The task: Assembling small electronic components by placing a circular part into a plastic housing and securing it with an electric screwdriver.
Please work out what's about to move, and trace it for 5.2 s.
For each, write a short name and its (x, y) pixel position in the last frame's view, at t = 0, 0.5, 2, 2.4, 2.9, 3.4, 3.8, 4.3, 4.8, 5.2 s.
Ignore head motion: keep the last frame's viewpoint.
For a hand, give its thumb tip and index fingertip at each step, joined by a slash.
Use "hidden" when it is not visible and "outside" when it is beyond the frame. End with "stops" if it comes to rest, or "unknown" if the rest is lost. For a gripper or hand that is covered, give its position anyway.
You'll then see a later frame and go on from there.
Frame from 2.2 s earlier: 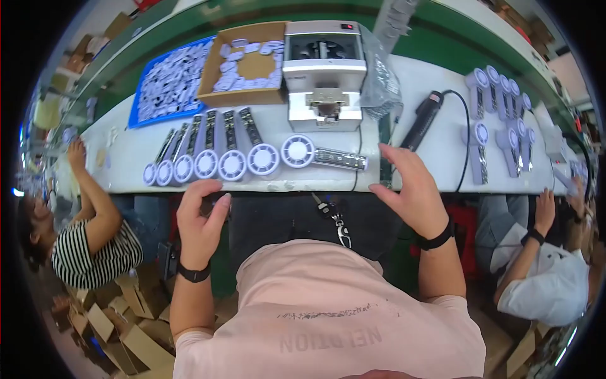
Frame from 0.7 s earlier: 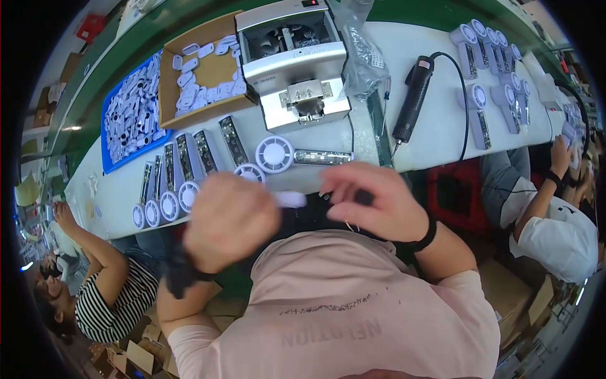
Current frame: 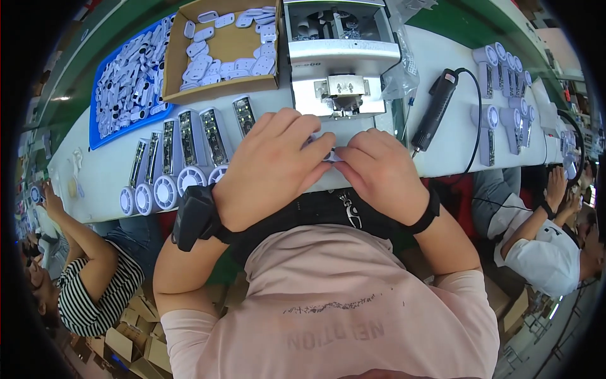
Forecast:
lavender handheld fan: (329, 156) (333, 161) (339, 182) (360, 169) (93, 184) (97, 185) (101, 185) (107, 186) stops
lavender handheld fan: (248, 128) (248, 128) (248, 128) (248, 128) (265, 155) (272, 190) (339, 163) (350, 166) (345, 167) (343, 167)
small lavender cover with black button: (333, 154) (334, 157) hidden (370, 175) (91, 180) (96, 180) (99, 179) stops
small lavender cover with black button: hidden hidden hidden hidden hidden hidden hidden (333, 202) (360, 164) (346, 168)
left hand: (320, 169)/(331, 143) (316, 166)/(322, 155) (322, 194)/(331, 171) (328, 185)/(346, 160) (102, 188)/(93, 171) (144, 124)/(143, 104) (134, 117)/(136, 108) (327, 215)/(317, 192) (329, 198)/(333, 172) (335, 179)/(345, 158)
right hand: (344, 167)/(345, 157) (343, 172)/(357, 161) (351, 193)/(347, 166) (366, 185)/(363, 151) (310, 173)/(271, 164) (293, 194)/(267, 193) (344, 176)/(335, 142) (351, 215)/(357, 186) (374, 176)/(373, 162) (361, 176)/(359, 166)

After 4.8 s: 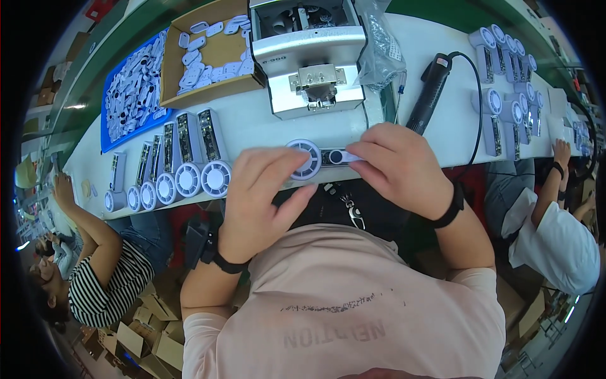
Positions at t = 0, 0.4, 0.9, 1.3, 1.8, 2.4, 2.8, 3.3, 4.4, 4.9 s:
lavender handheld fan: (324, 158) (328, 160) (330, 160) (334, 163) (339, 176) (339, 178) (334, 171) (199, 166) hidden hidden
lavender handheld fan: (214, 157) (214, 157) (214, 157) (214, 157) (214, 157) (214, 157) (214, 157) (214, 157) (214, 166) (246, 192)
small lavender cover with black button: (345, 156) (334, 161) (340, 160) (340, 164) (342, 182) (340, 186) (335, 179) (205, 166) hidden hidden
left hand: (312, 192)/(311, 163) (324, 174)/(331, 152) (327, 173)/(332, 156) (325, 177)/(331, 160) (326, 193)/(332, 170) (330, 195)/(330, 169) (330, 187)/(328, 164) (206, 189)/(193, 157) (139, 137)/(142, 121) (143, 118)/(139, 113)
right hand: (361, 169)/(357, 153) (351, 170)/(347, 159) (352, 173)/(353, 160) (354, 177)/(364, 165) (351, 190)/(349, 168) (354, 192)/(345, 165) (351, 183)/(343, 156) (355, 178)/(337, 138) (237, 159)/(219, 162) (266, 193)/(247, 184)

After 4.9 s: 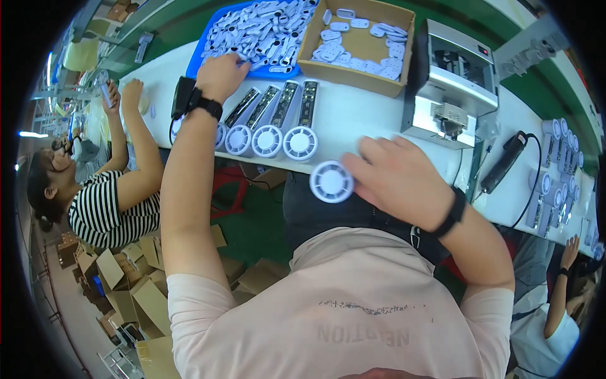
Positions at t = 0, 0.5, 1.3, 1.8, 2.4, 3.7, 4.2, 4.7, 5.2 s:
lavender handheld fan: (357, 178) (428, 170) (427, 172) (426, 172) (430, 182) (417, 189) (180, 108) stops
lavender handheld fan: (304, 124) (304, 124) (304, 124) (304, 124) (304, 124) (304, 124) (304, 123) (346, 181) (428, 169)
small lavender cover with black button: hidden (270, 71) (431, 172) (431, 175) (431, 190) (425, 188) (181, 104) (182, 102) (184, 99)
left hand: (246, 65)/(241, 59) (256, 86)/(263, 65) (412, 178)/(427, 159) (416, 184)/(426, 171) (415, 195)/(430, 179) (396, 191)/(414, 172) (184, 110)/(179, 105) (227, 63)/(223, 53) (281, 126)/(279, 104)
right hand: (366, 187)/(357, 171) (429, 186)/(437, 159) (437, 187)/(442, 176) (440, 188)/(451, 182) (434, 200)/(440, 176) (450, 202)/(454, 173) (333, 139)/(306, 126) (359, 190)/(343, 170) (431, 189)/(440, 161)

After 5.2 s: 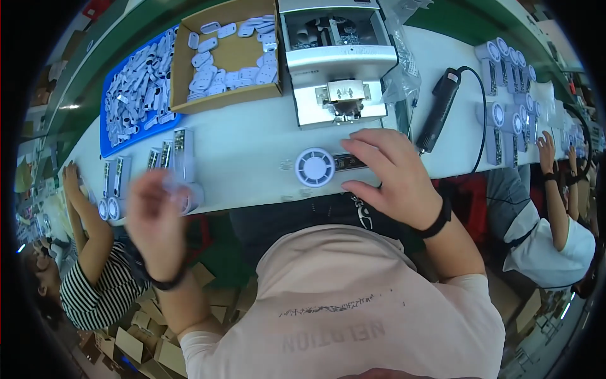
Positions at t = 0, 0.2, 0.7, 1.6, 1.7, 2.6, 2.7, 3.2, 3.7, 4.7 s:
small lavender cover with black button: (172, 185) (339, 214) (346, 163) (347, 167) (348, 163) (348, 165) (346, 165) (348, 168) (350, 167) (348, 159)
left hand: (179, 187)/(168, 168) (326, 232)/(328, 206) (336, 173)/(342, 153) (336, 176)/(341, 161) (337, 175)/(343, 161) (336, 174)/(343, 159) (336, 174)/(342, 159) (337, 175)/(342, 160) (337, 179)/(342, 162) (331, 177)/(334, 150)
right hand: (354, 179)/(351, 149) (359, 218)/(352, 194) (361, 170)/(361, 162) (362, 172)/(372, 162) (364, 173)/(373, 162) (366, 172)/(373, 164) (365, 172)/(372, 164) (365, 174)/(374, 163) (365, 175)/(377, 165) (357, 172)/(358, 157)

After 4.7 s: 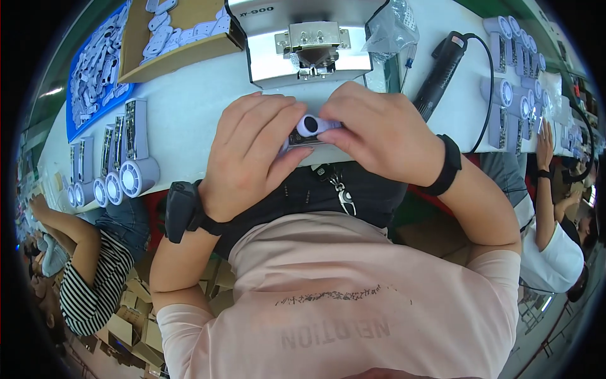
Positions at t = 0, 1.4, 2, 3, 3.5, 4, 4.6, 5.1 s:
lavender handheld fan: (303, 141) (312, 139) (310, 148) (331, 155) (54, 172) (67, 190) stops
lavender handheld fan: (135, 155) (135, 155) (135, 155) (135, 155) (133, 154) (175, 177) (303, 133) (302, 137)
small lavender cover with black button: (320, 125) (317, 140) (314, 154) (333, 160) (58, 160) hidden hidden hidden
left hand: (300, 146)/(300, 113) (295, 150)/(303, 133) (305, 157)/(309, 125) (298, 173)/(295, 150) (63, 166)/(58, 162) (77, 127)/(72, 122) (103, 87)/(105, 81) (96, 88)/(96, 85)
right hand: (332, 141)/(332, 123) (330, 144)/(346, 128) (327, 159)/(329, 133) (341, 170)/(327, 134) (173, 144)/(141, 142) (212, 171)/(189, 158) (329, 146)/(322, 110) (375, 150)/(381, 122)

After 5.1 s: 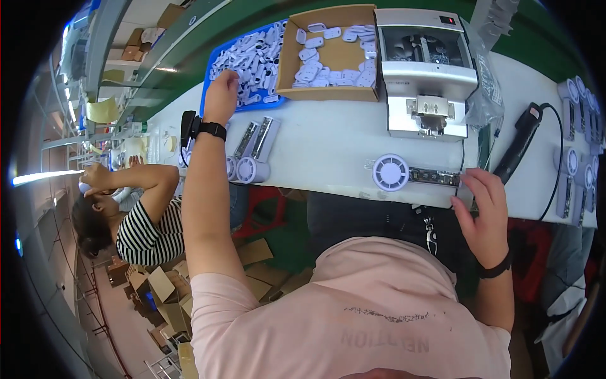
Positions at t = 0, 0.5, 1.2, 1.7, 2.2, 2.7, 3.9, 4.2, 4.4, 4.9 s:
lavender handheld fan: (415, 174) (415, 174) (415, 174) (415, 174) (408, 174) (415, 172) (422, 190) (422, 190) (422, 191) (177, 117)
small lavender cover with black button: hidden (397, 210) (421, 192) (404, 214) (420, 174) (421, 176) (419, 197) (426, 194) (431, 194) (179, 110)
left hand: (240, 82)/(239, 80) (381, 213)/(389, 203) (410, 211)/(419, 192) (393, 213)/(400, 203) (409, 184)/(415, 163) (409, 185)/(415, 169) (409, 204)/(420, 178) (413, 203)/(418, 181) (413, 199)/(414, 183) (185, 120)/(180, 117)
right hand: (461, 201)/(469, 177) (411, 229)/(406, 196) (415, 220)/(423, 190) (422, 218)/(415, 206) (427, 186)/(427, 171) (438, 189)/(447, 179) (431, 203)/(428, 181) (433, 202)/(431, 174) (438, 202)/(432, 172) (358, 194)/(340, 162)

